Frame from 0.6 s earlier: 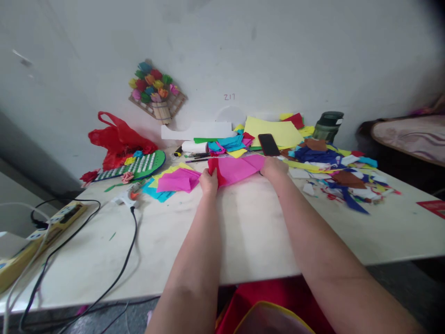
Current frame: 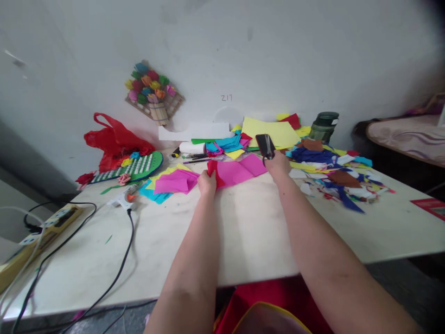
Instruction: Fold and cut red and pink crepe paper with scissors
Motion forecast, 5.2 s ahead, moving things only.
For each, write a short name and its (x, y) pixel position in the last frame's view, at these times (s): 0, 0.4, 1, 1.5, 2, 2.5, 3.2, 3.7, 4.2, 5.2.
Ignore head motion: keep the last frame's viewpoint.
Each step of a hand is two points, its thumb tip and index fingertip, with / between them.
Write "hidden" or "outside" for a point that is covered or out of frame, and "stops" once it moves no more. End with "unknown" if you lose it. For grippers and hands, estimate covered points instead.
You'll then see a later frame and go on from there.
red crepe paper: (215, 173) (215, 173) (215, 174) (216, 173) (216, 173) (218, 171) (208, 165) stops
pink crepe paper sheet: (241, 170) (241, 170) (241, 170) (241, 170) (238, 170) (241, 165) (224, 156) stops
black-handled scissors: (268, 151) (234, 168) (226, 175) (230, 173) (256, 161) (261, 155) (241, 144) (223, 168) (240, 175) (226, 174)
left hand: (213, 172)/(212, 174) (215, 171)/(213, 172) (215, 170)/(214, 172) (215, 170)/(213, 173) (215, 171)/(214, 174) (218, 169)/(216, 173) (207, 163)/(207, 167) (206, 163)/(206, 167) stops
right hand: (264, 159)/(270, 156) (226, 172)/(230, 171) (224, 183)/(226, 179) (228, 181)/(231, 177) (257, 165)/(261, 160) (260, 161)/(265, 156) (242, 150)/(244, 144) (216, 170)/(223, 172) (239, 175)/(240, 182) (225, 171)/(225, 181)

